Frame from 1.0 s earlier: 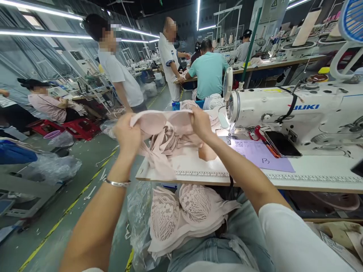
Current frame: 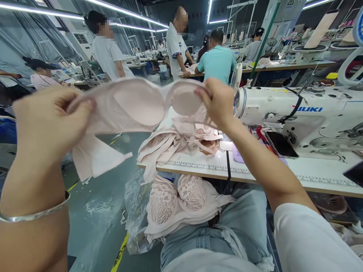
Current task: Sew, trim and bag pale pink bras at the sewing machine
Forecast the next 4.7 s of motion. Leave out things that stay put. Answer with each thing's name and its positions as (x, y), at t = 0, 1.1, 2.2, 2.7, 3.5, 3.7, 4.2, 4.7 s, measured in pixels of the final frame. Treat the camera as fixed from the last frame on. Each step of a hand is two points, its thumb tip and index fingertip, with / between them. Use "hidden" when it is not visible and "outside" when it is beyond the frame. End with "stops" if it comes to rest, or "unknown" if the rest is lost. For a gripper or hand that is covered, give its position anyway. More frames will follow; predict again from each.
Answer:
pale pink lace bra: (156, 104) (183, 167) (183, 165) (182, 166) (182, 167) (183, 167) (179, 175) (168, 200)
left hand: (98, 112)/(96, 117) (187, 146)/(185, 143) (189, 146)/(190, 147) (185, 150)/(185, 149) (189, 148)/(190, 149) (189, 149)/(190, 149) (179, 179)/(172, 170) (118, 189)/(119, 188)
right hand: (194, 91)/(198, 98) (191, 141)/(189, 143) (191, 142)/(191, 145) (200, 140)/(196, 140) (192, 144)/(191, 146) (190, 147)/(191, 149) (206, 173)/(204, 164) (216, 175)/(219, 182)

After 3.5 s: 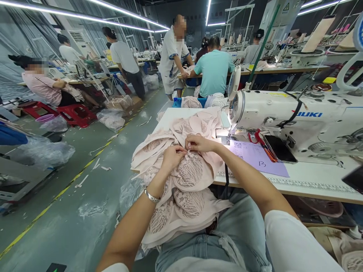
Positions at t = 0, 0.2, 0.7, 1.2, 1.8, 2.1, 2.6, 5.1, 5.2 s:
pale pink lace bra: (179, 172) (179, 172) (174, 180) (159, 211) (176, 210) (178, 211) (176, 207) stops
pale pink lace bra: hidden hidden hidden hidden (176, 142) (176, 142) (176, 142) hidden (148, 71)
left hand: (185, 152)/(186, 153) (185, 153)/(187, 153) (175, 185)/(167, 176) (108, 198)/(110, 196) (137, 240)/(146, 223) unknown
right hand: (188, 148)/(188, 150) (187, 152)/(188, 153) (204, 179)/(201, 169) (213, 183)/(216, 190) (223, 203)/(214, 205) (224, 204)/(216, 203) (192, 183)/(193, 185) (184, 137)/(185, 137) (180, 148)/(183, 143)

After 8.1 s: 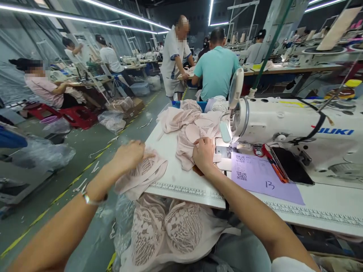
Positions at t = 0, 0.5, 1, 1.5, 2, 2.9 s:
pale pink lace bra: (142, 170) (128, 197) (84, 229) (166, 234) (165, 245) (165, 245)
small bunch of pale pink bras: (197, 138) (197, 138) (197, 138) (197, 138) (195, 145) (179, 199)
left hand: (151, 155)/(143, 155) (124, 180)/(115, 185) (51, 210)/(37, 219) outside/(131, 264) (151, 200)/(151, 202) (167, 257)/(183, 247)
right hand: (198, 146)/(195, 144) (128, 190)/(140, 175) (180, 169)/(175, 169) (221, 232)/(206, 230) (199, 171)/(193, 162) (182, 199)/(188, 198)

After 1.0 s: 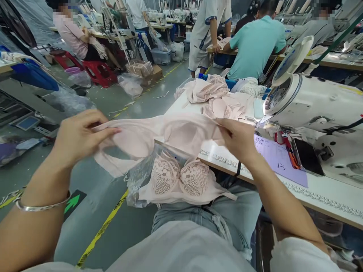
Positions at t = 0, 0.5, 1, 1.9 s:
pale pink lace bra: (159, 136) (180, 181) (186, 182) (186, 182)
small bunch of pale pink bras: (228, 110) (228, 110) (222, 117) (204, 153)
left hand: (120, 126)/(108, 132) (142, 197)/(149, 193) (180, 149)/(177, 152) (192, 185)/(205, 182)
right hand: (218, 125)/(210, 126) (224, 192)/(211, 188) (220, 140)/(216, 132) (202, 157)/(207, 158)

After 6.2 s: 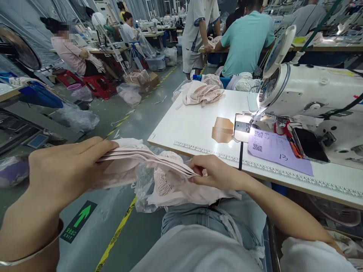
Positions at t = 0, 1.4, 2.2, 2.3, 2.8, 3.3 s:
stack of pale pink lace bras: hidden hidden (190, 188) (189, 184) (181, 181) (188, 175)
small bunch of pale pink bras: (145, 160) (181, 179) (189, 181) (189, 179) hidden hidden
left hand: (105, 150)/(114, 150) (137, 195)/(139, 191) (200, 203)/(187, 194) (202, 202)/(191, 193) (186, 193)/(183, 183) (184, 177)/(190, 177)
right hand: (192, 178)/(190, 174) (223, 186)/(215, 185) (223, 187)/(220, 190) (202, 188)/(196, 188) (211, 172)/(211, 169) (275, 130)/(271, 132)

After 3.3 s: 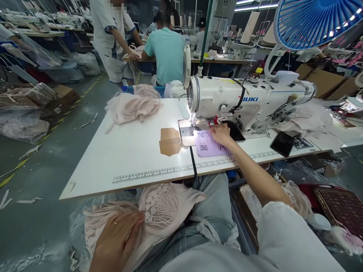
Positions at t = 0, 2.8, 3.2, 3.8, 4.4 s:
stack of pale pink lace bras: (142, 218) hidden (149, 220) (140, 223) (143, 224)
red tie string: (216, 122) hidden hidden (140, 215) (138, 197)

